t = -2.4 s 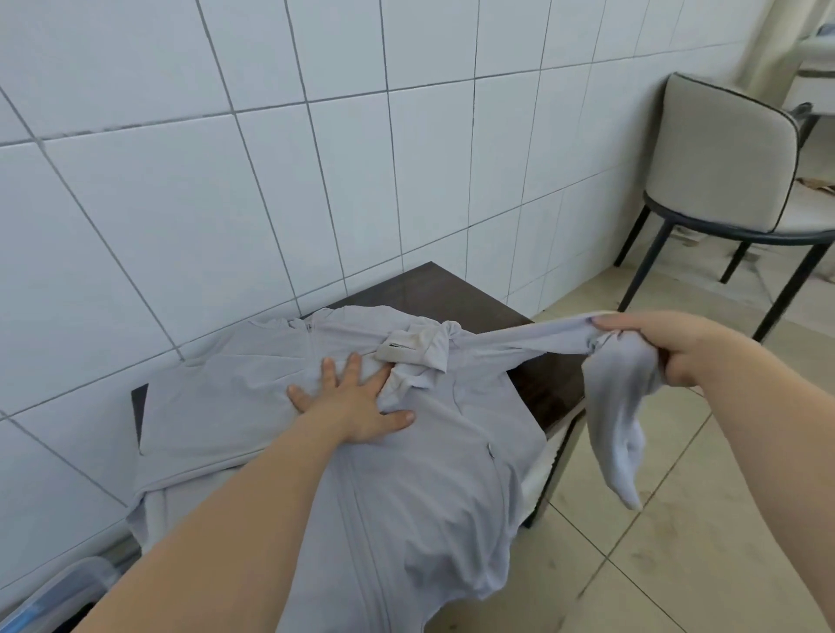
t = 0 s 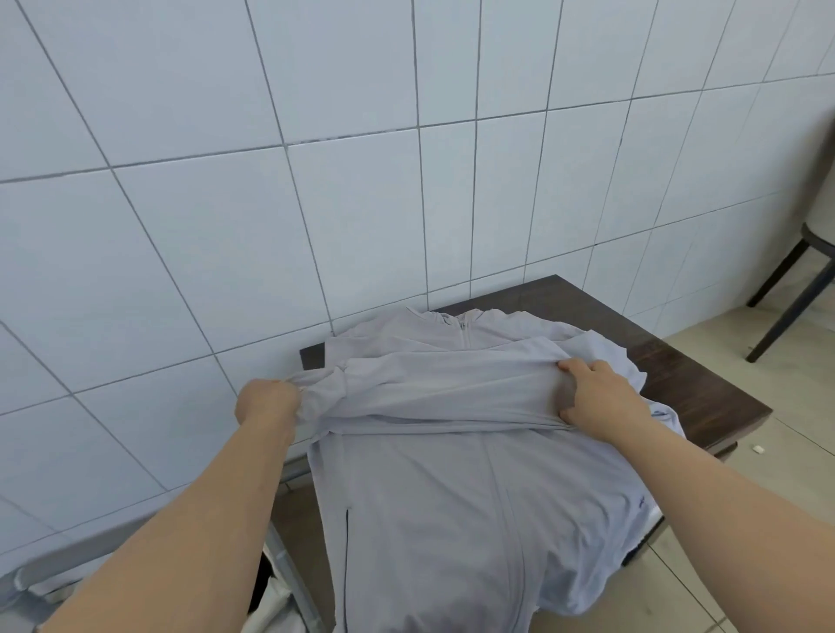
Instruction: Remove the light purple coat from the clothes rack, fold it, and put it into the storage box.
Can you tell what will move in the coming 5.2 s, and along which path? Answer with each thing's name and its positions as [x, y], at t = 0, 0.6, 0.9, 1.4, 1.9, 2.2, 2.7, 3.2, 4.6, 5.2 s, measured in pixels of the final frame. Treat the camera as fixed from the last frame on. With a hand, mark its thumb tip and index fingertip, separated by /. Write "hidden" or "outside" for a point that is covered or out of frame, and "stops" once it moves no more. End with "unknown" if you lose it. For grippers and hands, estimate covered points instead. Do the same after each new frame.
light purple coat: [476, 457] [479, 450] [498, 446] [485, 433] [484, 419] [482, 437] [465, 438] [484, 434] [491, 442] [489, 431]
left hand: [282, 387]/[280, 384] [358, 343]/[345, 331] [483, 378]/[469, 340] [449, 366]/[434, 323] [435, 352]/[433, 350] [430, 387]/[436, 389] [445, 388]/[442, 381] [447, 389]/[445, 378] [470, 387]/[458, 377] [440, 315]/[472, 325]
right hand: [565, 406]/[560, 362] [584, 365]/[565, 347] [617, 342]/[610, 313] [531, 298]/[539, 283] [464, 318]/[471, 313] [477, 359]/[487, 334] [478, 344]/[489, 346] [496, 314]/[509, 313] [499, 384]/[528, 393] [472, 311]/[482, 303]

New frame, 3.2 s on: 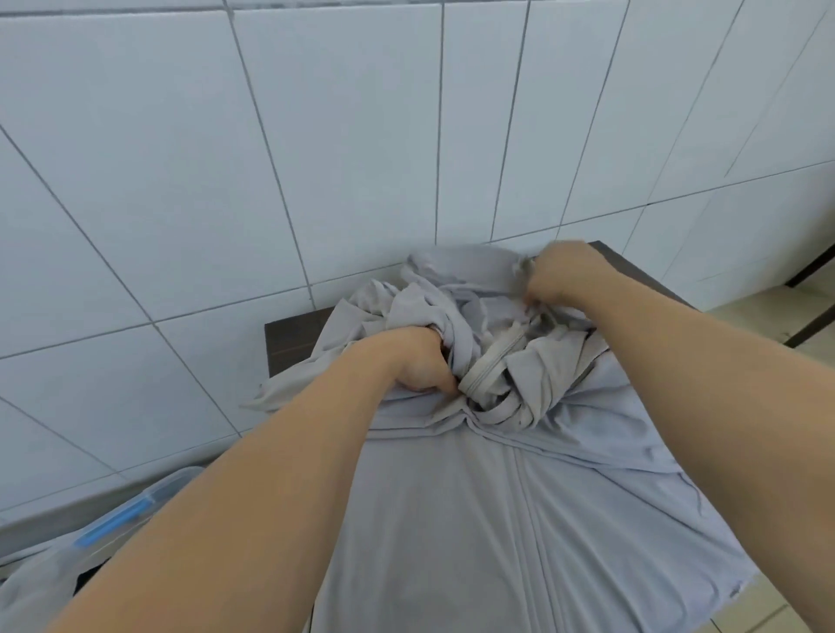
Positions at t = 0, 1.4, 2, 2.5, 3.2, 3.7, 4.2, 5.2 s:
light purple coat: [502, 457] [527, 506] [521, 478] [509, 484] [514, 538] [528, 590] outside outside
left hand: [457, 395]/[454, 375] [497, 410]/[481, 395] [460, 302]/[506, 318] [463, 393]/[442, 345] [346, 557]/[297, 545] outside outside [183, 546]/[219, 554]
right hand: [529, 295]/[550, 295] [552, 430]/[600, 447] [512, 302]/[522, 285] [496, 438]/[511, 388] [736, 533]/[806, 541] outside outside outside

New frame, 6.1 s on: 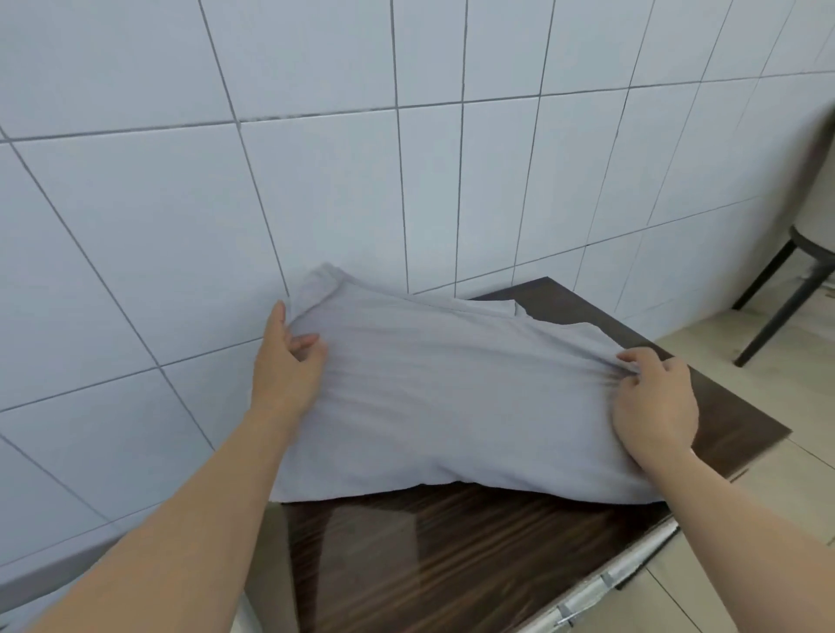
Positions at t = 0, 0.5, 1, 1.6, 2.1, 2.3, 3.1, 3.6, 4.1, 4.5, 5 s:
light purple coat: [457, 398] [461, 411] [482, 426] [473, 432] [482, 432] [509, 431] [541, 460] [540, 455] [459, 486] [136, 615] outside
left hand: [325, 345]/[278, 303] [375, 373]/[370, 353] [370, 407]/[360, 382] [322, 466]/[289, 474] [348, 346]/[346, 350] [523, 334]/[507, 330] [539, 388]/[527, 344] [508, 411]/[495, 385] [413, 448]/[407, 442] [53, 606]/[79, 593] outside
right hand: [635, 378]/[620, 360] [599, 376]/[582, 358] [422, 374]/[437, 346] [404, 420]/[425, 385] [380, 398]/[380, 408] [454, 425]/[441, 409] [598, 397]/[582, 342] [578, 437]/[620, 426] [487, 438]/[488, 428] [179, 552]/[195, 504] outside/[210, 599]

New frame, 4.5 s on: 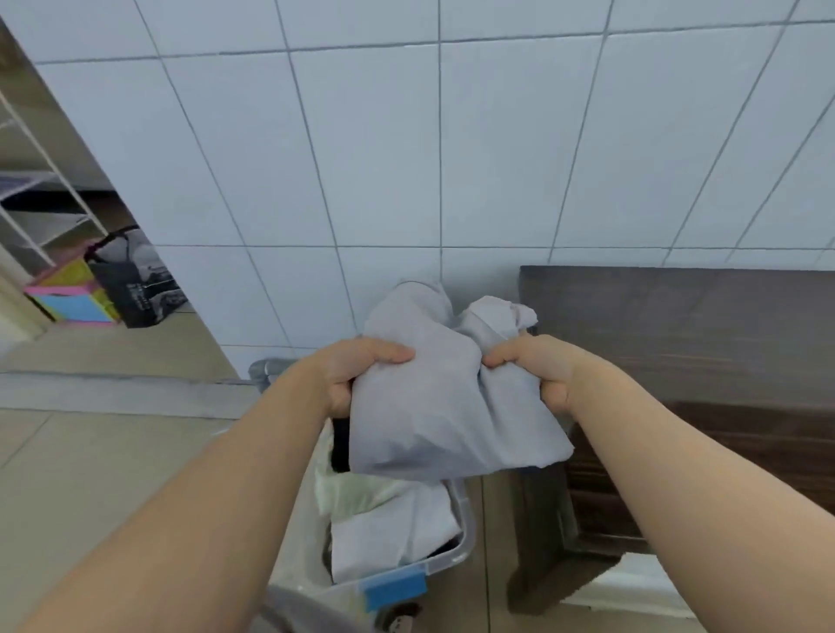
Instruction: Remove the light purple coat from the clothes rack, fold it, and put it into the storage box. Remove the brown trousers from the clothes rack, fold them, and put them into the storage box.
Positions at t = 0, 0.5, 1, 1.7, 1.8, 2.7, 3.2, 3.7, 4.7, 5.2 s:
light purple coat: [450, 392] [379, 467] [372, 480] [376, 483] [378, 479] hidden hidden hidden hidden hidden
left hand: [419, 361]/[422, 363] [343, 479]/[339, 466] [398, 532]/[370, 462] [389, 530]/[370, 473] [386, 512]/[368, 463] outside unknown
right hand: [486, 365]/[485, 344] [410, 459]/[429, 424] [392, 532]/[399, 459] [424, 513]/[422, 485] [438, 507]/[435, 492] outside unknown

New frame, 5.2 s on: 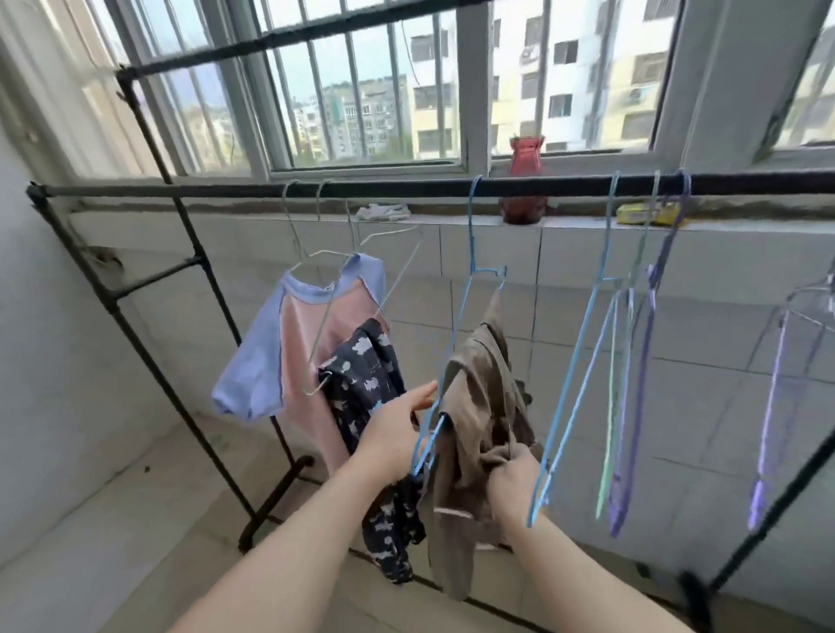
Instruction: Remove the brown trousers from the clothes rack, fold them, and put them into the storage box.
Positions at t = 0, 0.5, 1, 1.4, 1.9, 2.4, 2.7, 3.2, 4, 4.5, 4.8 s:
brown trousers: [461, 430] [469, 444] [427, 445] [439, 439] [439, 385] [436, 456] [407, 459] [332, 521] outside hidden hidden
blue wire hanger: [457, 333] [457, 333] [432, 321] [451, 336] [393, 343] [413, 332] [403, 329] [435, 331] [482, 365] hidden hidden

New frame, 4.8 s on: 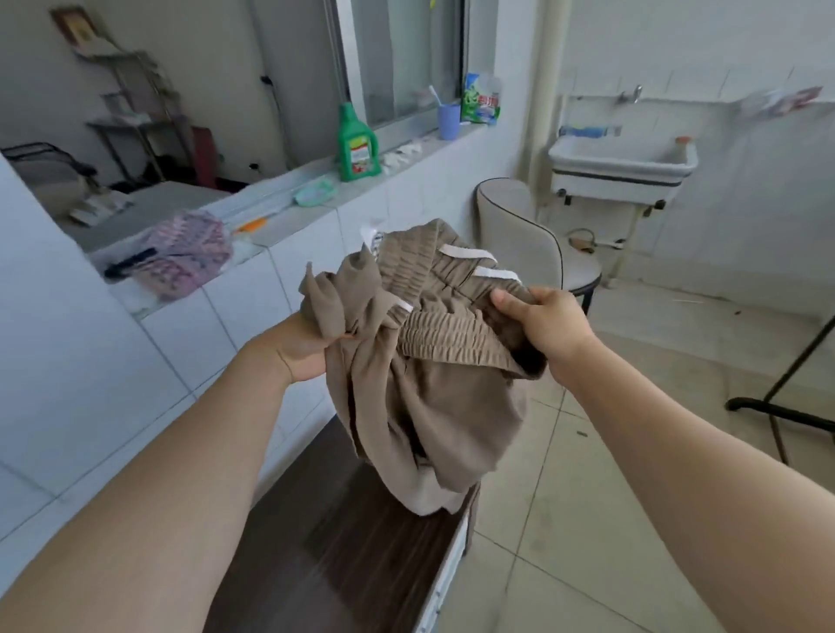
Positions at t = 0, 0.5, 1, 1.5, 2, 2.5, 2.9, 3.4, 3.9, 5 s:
brown trousers: [424, 359] [310, 527] [333, 525] [330, 520] [341, 560] [349, 571] [358, 544] [353, 561] outside outside
right hand: [493, 291]/[499, 310] [362, 419]/[365, 439] [347, 425]/[358, 434] [370, 436]/[365, 436] [363, 526]/[353, 509] [350, 577]/[336, 532] [370, 526]/[372, 499] [355, 530]/[353, 519] outside [304, 578]/[316, 568]

